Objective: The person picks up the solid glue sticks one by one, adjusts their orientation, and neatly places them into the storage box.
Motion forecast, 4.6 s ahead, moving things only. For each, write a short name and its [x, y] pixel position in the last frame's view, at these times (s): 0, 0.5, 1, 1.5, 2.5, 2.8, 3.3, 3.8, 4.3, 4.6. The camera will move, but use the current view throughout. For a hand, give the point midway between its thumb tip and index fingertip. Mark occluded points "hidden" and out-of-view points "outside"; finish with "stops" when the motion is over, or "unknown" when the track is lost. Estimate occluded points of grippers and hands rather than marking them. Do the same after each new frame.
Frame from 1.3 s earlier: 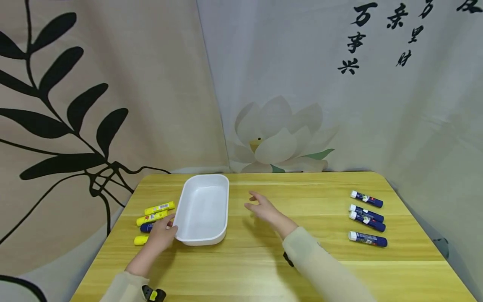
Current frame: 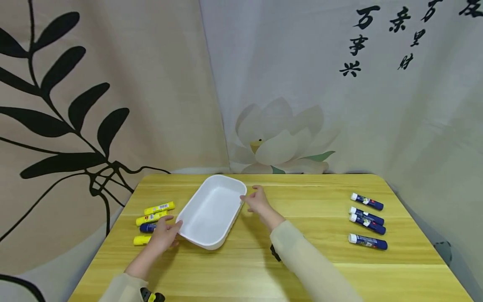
white plastic storage box: [211, 212] [210, 212] [219, 209] [248, 203] [270, 204] stops
blue glue stick with white end: [368, 242] [368, 242] [368, 242] [368, 242] [368, 242] [368, 242] [368, 242] [368, 242] [363, 239] [350, 224]
left hand: [173, 219] [180, 235] [181, 222] [205, 201] [229, 196] stops
right hand: [241, 192] [230, 179] [243, 180] [277, 191] [301, 200] [301, 200] [311, 201] [350, 236] [351, 234] [339, 221]

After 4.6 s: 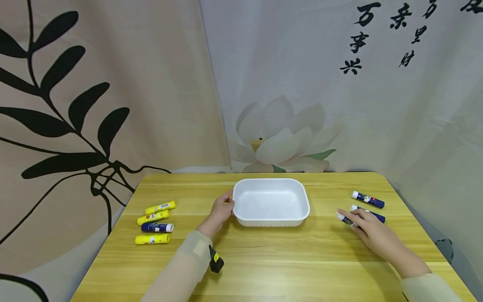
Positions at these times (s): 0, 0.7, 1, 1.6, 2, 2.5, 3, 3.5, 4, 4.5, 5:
blue glue stick with white end: [350, 222] [329, 204] [305, 196] [255, 201] [245, 205] stops
right hand: [340, 219] [321, 193] [300, 186] [249, 194] [238, 200] [238, 198] [259, 193] [306, 204] [353, 217] [354, 221] [349, 216]

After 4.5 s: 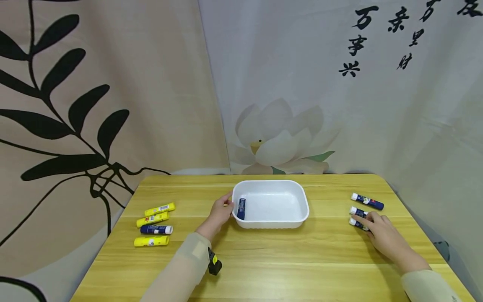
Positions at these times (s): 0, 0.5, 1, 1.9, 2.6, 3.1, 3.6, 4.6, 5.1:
blue glue stick with white end: [366, 228] [363, 225] [352, 215] [307, 202] [261, 202] [252, 207] [247, 207] [252, 208] [252, 208]
right hand: [353, 223] [349, 218] [345, 207] [302, 196] [255, 194] [245, 202] [245, 202] [268, 195] [317, 199]

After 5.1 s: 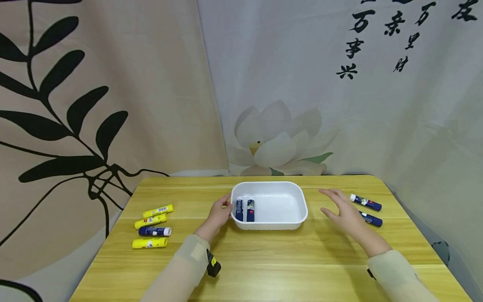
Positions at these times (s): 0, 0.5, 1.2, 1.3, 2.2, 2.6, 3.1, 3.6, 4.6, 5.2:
blue glue stick with white end: [365, 217] [365, 217] [364, 212] [362, 210] [344, 206] [334, 201] [293, 196] [268, 206] [255, 209] [255, 209]
right hand: [315, 200] [345, 207] [352, 207] [350, 205] [339, 197] [332, 193] [289, 188] [261, 198] [250, 203] [263, 196]

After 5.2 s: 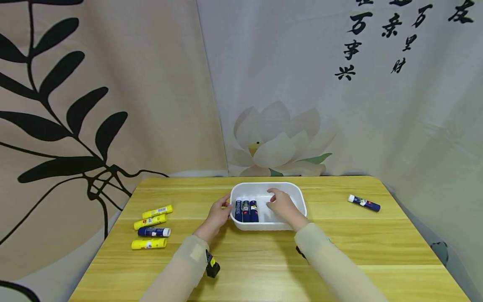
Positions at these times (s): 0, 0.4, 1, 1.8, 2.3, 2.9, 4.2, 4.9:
blue glue stick with white end: [365, 203] [365, 203] [365, 203] [363, 203] [360, 205] [339, 197] [289, 198] [267, 208]
right hand: [262, 197] [285, 193] [340, 200] [352, 200] [353, 199] [329, 191] [286, 190] [260, 198]

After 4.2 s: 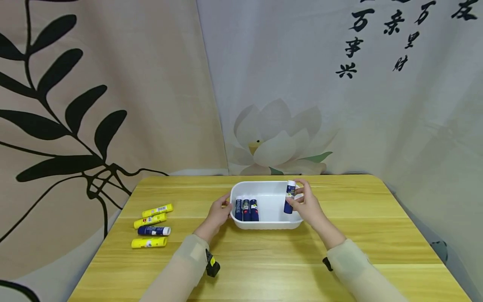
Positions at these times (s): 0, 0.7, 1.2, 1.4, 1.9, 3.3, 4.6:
blue glue stick with white end: [290, 197] [267, 207] [263, 209] stops
left hand: [227, 198] [227, 199] [227, 199] [227, 199] [227, 199] [216, 212] [154, 239]
right hand: [286, 189] [260, 197] [256, 202] [255, 202] [264, 193] [298, 198] [298, 198]

